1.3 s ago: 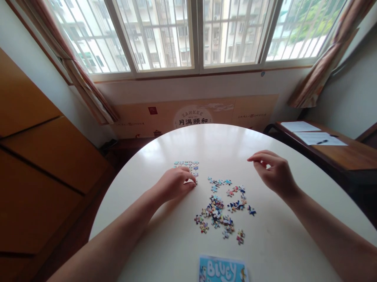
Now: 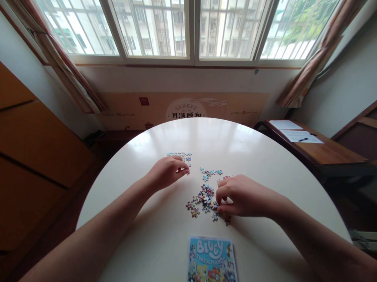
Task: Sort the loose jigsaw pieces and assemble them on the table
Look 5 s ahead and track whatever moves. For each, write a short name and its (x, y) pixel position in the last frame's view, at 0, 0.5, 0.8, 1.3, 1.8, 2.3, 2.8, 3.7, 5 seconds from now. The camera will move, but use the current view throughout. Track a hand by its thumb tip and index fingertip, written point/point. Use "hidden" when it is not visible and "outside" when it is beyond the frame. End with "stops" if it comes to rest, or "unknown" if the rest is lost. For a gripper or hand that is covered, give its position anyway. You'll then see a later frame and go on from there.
dark blue jigsaw piece: (217, 207) (217, 192) (217, 175) (209, 182) (167, 171) (160, 174) stops
left hand: (188, 171)/(188, 173) (190, 171)/(190, 173) (208, 184)/(204, 189) (212, 185)/(208, 193) (169, 172)/(165, 176) (161, 172)/(152, 174) (163, 174)/(150, 178) (166, 173)/(151, 177) (171, 169)/(156, 177)
right hand: (223, 209)/(225, 210) (225, 193)/(225, 199) (221, 179)/(219, 180) (211, 187)/(209, 184) (226, 173)/(220, 172) (226, 172)/(222, 171) (225, 174)/(220, 174) (224, 184)/(220, 186) (225, 198)/(219, 196)

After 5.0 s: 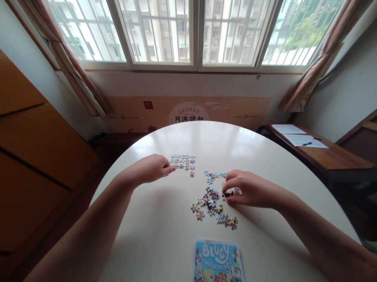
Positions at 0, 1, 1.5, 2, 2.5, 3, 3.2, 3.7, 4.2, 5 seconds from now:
dark multicolored jigsaw piece: (226, 194) (214, 181) (198, 176) (176, 173) (173, 177) (173, 177) (173, 177) (173, 177) (173, 177) (173, 173)
left hand: (176, 171)/(162, 178) (213, 184)/(212, 176) (195, 178)/(197, 177) (174, 178)/(176, 176) (167, 171)/(166, 171) (168, 174)/(158, 175) (167, 174)/(158, 175) (168, 172)/(156, 174) (175, 174)/(162, 175) (170, 168)/(156, 168)
right hand: (230, 200)/(224, 199) (219, 182)/(213, 172) (225, 175)/(218, 164) (229, 176)/(221, 174) (231, 175)/(223, 174) (233, 174)/(225, 173) stops

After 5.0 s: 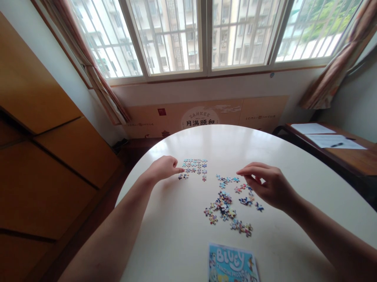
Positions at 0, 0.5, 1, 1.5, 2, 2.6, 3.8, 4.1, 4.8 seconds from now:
blue and black jigsaw piece: (243, 201) (243, 201) (243, 201) (243, 201) (249, 199) (247, 200) (223, 184) (197, 164) (195, 180)
left hand: (183, 171)/(171, 171) (182, 176)/(169, 175) (182, 176)/(168, 173) (184, 170)/(170, 171) (183, 168)/(169, 171) (183, 163)/(170, 168) (219, 183)/(221, 186) (195, 162)/(199, 167) (191, 175)/(192, 177)
right hand: (247, 177)/(238, 178) (247, 177)/(239, 177) (254, 194)/(242, 194) (259, 200)/(253, 201) (259, 200)/(255, 204) (257, 203)/(249, 204) (234, 188)/(232, 187) (259, 158)/(257, 160) (259, 158)/(258, 160)

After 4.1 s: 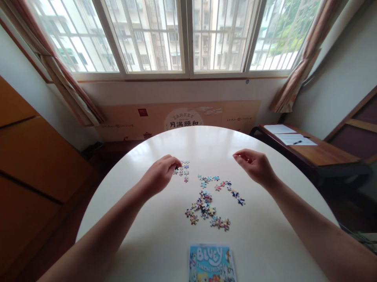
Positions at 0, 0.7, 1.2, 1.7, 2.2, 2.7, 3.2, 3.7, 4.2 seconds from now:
blue and black jigsaw piece: (178, 168) (177, 183) (179, 182) (181, 180) hidden hidden hidden hidden hidden
left hand: (176, 166)/(181, 170) (172, 179)/(174, 180) (176, 181)/(180, 182) (178, 180)/(181, 181) (186, 182)/(187, 185) (190, 187)/(189, 189) stops
right hand: (235, 158)/(234, 160) (235, 158)/(235, 159) (233, 161)/(233, 162) (230, 163)/(230, 164) (225, 180)/(220, 180) (228, 219)/(224, 219) (232, 218)/(225, 219) (231, 217)/(226, 222) (226, 218)/(221, 222)

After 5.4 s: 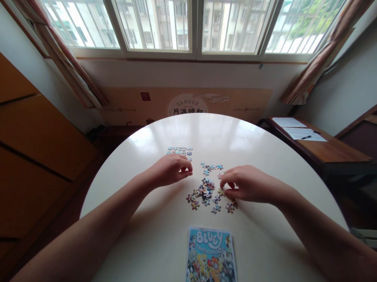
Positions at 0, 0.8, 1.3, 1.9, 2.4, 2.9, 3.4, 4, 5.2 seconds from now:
blue and purple jigsaw piece: hidden (225, 205) (209, 178) (176, 166) (176, 168) (176, 168) (175, 167) hidden hidden
left hand: (190, 173)/(190, 176) (166, 139)/(166, 141) (209, 180)/(208, 181) (176, 162)/(174, 166) (174, 166)/(176, 166) (173, 168)/(176, 168) (172, 169)/(178, 168) (179, 167)/(182, 167) (186, 168)/(188, 167)
right hand: (230, 191)/(226, 194) (227, 203)/(226, 206) (208, 184)/(210, 185) (218, 174)/(212, 173) (220, 174)/(214, 174) (220, 174)/(214, 176) stops

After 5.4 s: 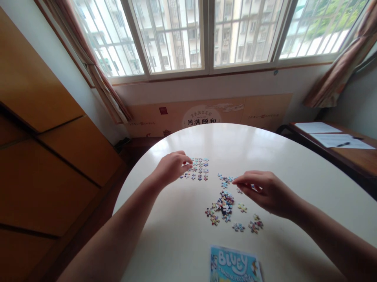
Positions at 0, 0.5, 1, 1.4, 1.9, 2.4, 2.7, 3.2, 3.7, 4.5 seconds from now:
left hand: (192, 167)/(193, 168) (184, 175)/(187, 175) (185, 177)/(189, 176) (192, 177)/(195, 175) (194, 174)/(195, 174) (190, 179)/(194, 177) (190, 176)/(192, 173) (180, 176)/(179, 174) (179, 177)/(180, 176) (209, 207)/(204, 204)
right hand: (240, 188)/(233, 189) (240, 188)/(234, 189) (240, 189)/(233, 189) (240, 188)/(233, 189) (239, 189)/(233, 190) (239, 189)/(233, 189) (240, 189)/(233, 190) (240, 188)/(233, 189) (241, 188)/(234, 189) (233, 207)/(226, 204)

